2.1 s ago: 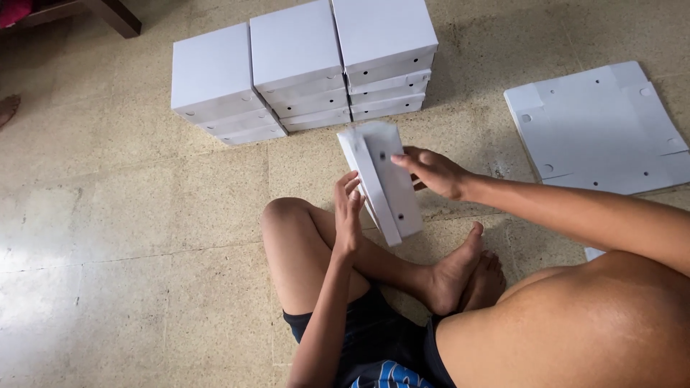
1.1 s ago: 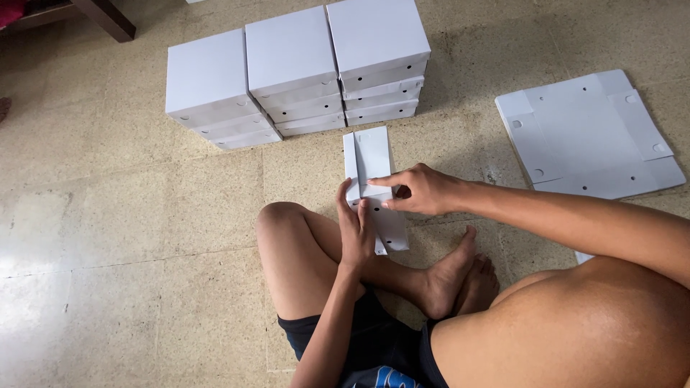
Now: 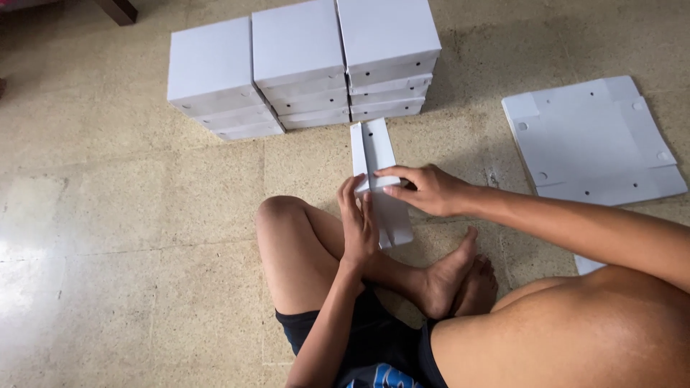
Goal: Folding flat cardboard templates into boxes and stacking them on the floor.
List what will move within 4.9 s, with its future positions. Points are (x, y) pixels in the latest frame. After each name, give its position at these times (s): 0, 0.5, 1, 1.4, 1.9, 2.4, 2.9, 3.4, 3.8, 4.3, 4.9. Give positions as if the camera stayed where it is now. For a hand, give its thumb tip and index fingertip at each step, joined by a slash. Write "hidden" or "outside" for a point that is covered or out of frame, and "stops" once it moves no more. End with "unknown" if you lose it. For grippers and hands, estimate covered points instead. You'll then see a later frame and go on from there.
white cardboard box with lid: (377, 181) (377, 161) (407, 162) (413, 165) (430, 177) (384, 155) (329, 150) (234, 62) (192, 69) (200, 60) (200, 60)
left hand: (368, 194)/(362, 172) (413, 208)/(383, 174) (372, 200)/(379, 200) (364, 192)/(376, 198) (373, 200)/(381, 204) (332, 208)/(336, 192) (289, 210)/(269, 190) (183, 88)/(145, 54) (142, 65)/(120, 38) (265, 165)/(270, 172) (348, 187)/(345, 184)
right hand: (389, 184)/(378, 172) (386, 182)/(409, 152) (418, 154)/(441, 155) (430, 167)/(446, 173) (449, 178)/(475, 171) (364, 141)/(394, 115) (322, 109)/(326, 98) (230, 4)/(232, 1) (209, 27)/(213, 28) (264, 33)/(269, 38) (422, 172)/(422, 171)

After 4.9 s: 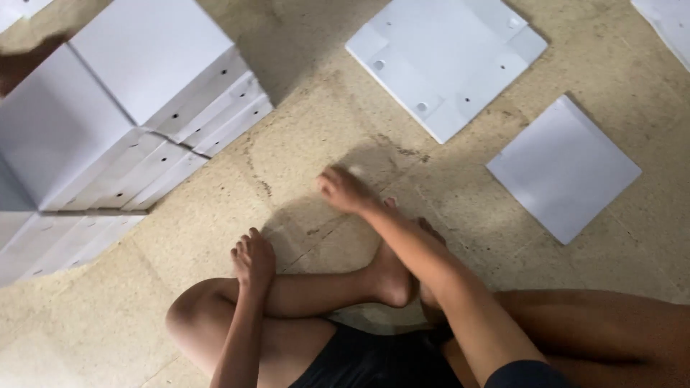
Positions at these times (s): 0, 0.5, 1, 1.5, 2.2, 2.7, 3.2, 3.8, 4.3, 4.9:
white cardboard box template: (445, 56) (445, 56) (445, 56) (443, 38) (442, 38) (452, 4) (377, 83) (303, 162) (324, 171) (321, 164)
left hand: (262, 243)/(258, 241) (364, 145)/(365, 120) (404, 106)/(424, 93) (402, 94)/(412, 90) (398, 86)/(416, 76) (406, 32)/(424, 22) outside (267, 205)/(257, 203) (365, 256)/(338, 227) (349, 257)/(341, 236)
right hand: (321, 183)/(321, 181) (438, 124)/(444, 92) (442, 119)/(448, 92) (440, 122)/(446, 98) (435, 122)/(459, 90) (438, 118)/(474, 83) (434, 124)/(455, 98) (440, 129)/(454, 104) (383, 158)/(396, 134) (392, 153)/(408, 138)

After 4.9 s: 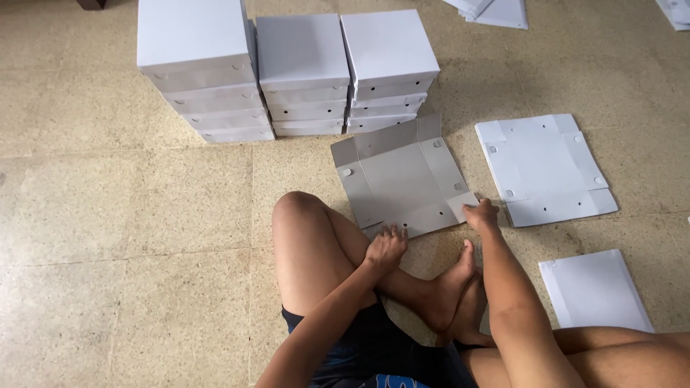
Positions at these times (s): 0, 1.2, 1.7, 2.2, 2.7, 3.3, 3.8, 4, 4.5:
white cardboard box template: (403, 179) (392, 196) (382, 189) (406, 182) (410, 185) (398, 181) (408, 186) (413, 185) (414, 199)
left hand: (394, 250)/(399, 229) (382, 243)/(374, 216) (411, 232)/(404, 236) (408, 229)/(413, 231) (434, 243)/(429, 227) (428, 221)/(416, 199) (444, 236)/(437, 210) (436, 230)/(414, 204) (432, 220)/(443, 214)
right hand: (463, 204)/(478, 203) (431, 215)/(434, 213) (415, 159)/(422, 159) (445, 198)/(448, 172) (440, 204)/(441, 188) (426, 195)/(439, 165) (440, 208)/(441, 197) (441, 207)/(433, 185) (441, 218)/(427, 199)

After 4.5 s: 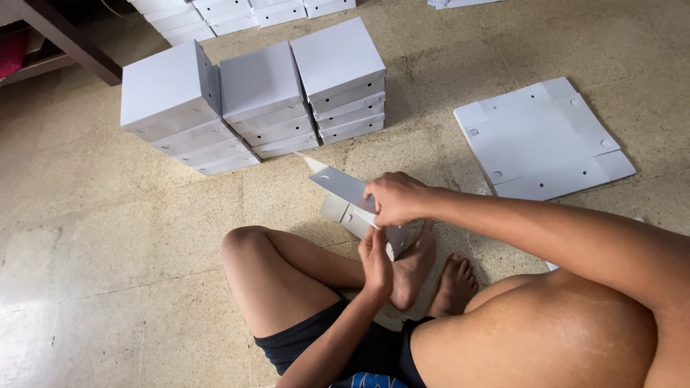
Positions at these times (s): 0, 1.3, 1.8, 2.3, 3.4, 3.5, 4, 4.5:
white cardboard box template: (361, 207) (384, 212) (352, 206) (343, 205) (341, 204) (341, 204) (338, 207) (341, 211)
left hand: (379, 226)/(391, 218) (422, 262)/(422, 269) (395, 247)/(409, 234) (394, 242)/(395, 225) (391, 243)/(393, 229) (393, 243)/(395, 231) stops
right hand: (383, 223)/(374, 205) (431, 245)/(438, 248) (404, 235)/(406, 216) (401, 231)/(400, 210) (395, 228)/(392, 206) (395, 229)/(392, 207) (400, 235)/(395, 213) (399, 239)/(393, 217)

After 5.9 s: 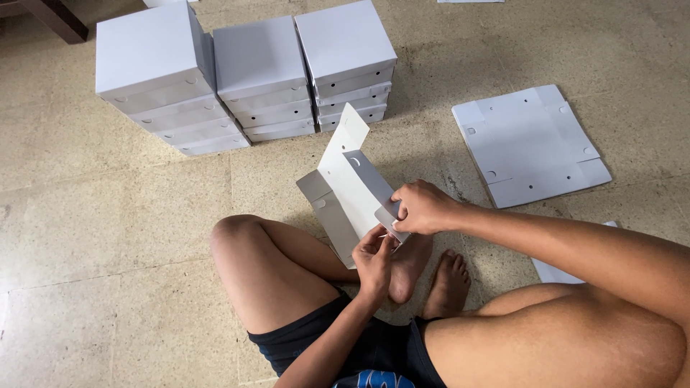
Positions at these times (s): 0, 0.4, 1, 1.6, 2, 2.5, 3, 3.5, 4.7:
white cardboard box template: (347, 192) (355, 190) (377, 188) (387, 193) (365, 196) (348, 196) (318, 186) (366, 163) (394, 201)
left hand: (394, 235)/(389, 222) (397, 232)/(392, 221) (407, 236)/(406, 222) (409, 238)/(411, 222) (383, 233)/(386, 217) (360, 230)/(360, 213) (345, 201)/(336, 180) (390, 185)/(391, 167) (382, 217)/(395, 213)
right hand: (401, 228)/(398, 205) (405, 233)/(403, 208) (419, 231)/(418, 201) (419, 227)/(417, 205) (393, 221)/(394, 208) (365, 219)/(373, 205) (353, 181)/(344, 176) (397, 190)/(401, 172) (391, 225)/(399, 209)

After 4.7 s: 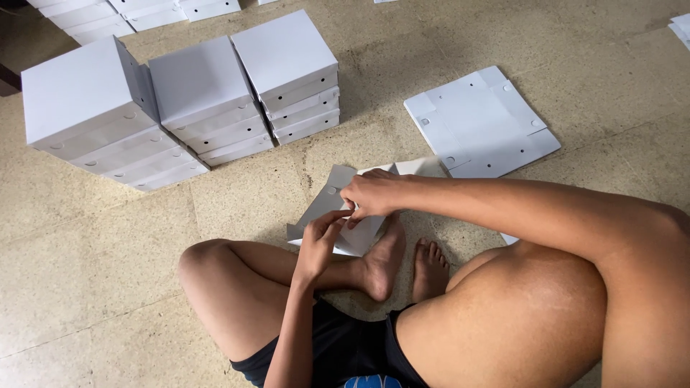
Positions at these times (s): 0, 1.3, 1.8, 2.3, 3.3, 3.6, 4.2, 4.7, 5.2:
white cardboard box template: (350, 205) (297, 221) (318, 217) (319, 216) (311, 205) (291, 204) (297, 207) (298, 210) (296, 220)
left hand: (339, 223)/(352, 217) (251, 247)/(264, 250) (303, 242)/(309, 218) (336, 239)/(330, 236) (314, 216)/(307, 200) (310, 211)/(311, 210) (315, 209)/(320, 221) (309, 213)/(313, 207) (321, 207)/(319, 212)
right hand: (352, 229)/(358, 211) (342, 187)/(340, 188) (352, 196)/(348, 190) (339, 212)/(327, 210) (333, 226)/(300, 172) (334, 215)/(304, 197) (321, 203)/(321, 196) (319, 198)/(326, 195) (321, 208)/(326, 203)

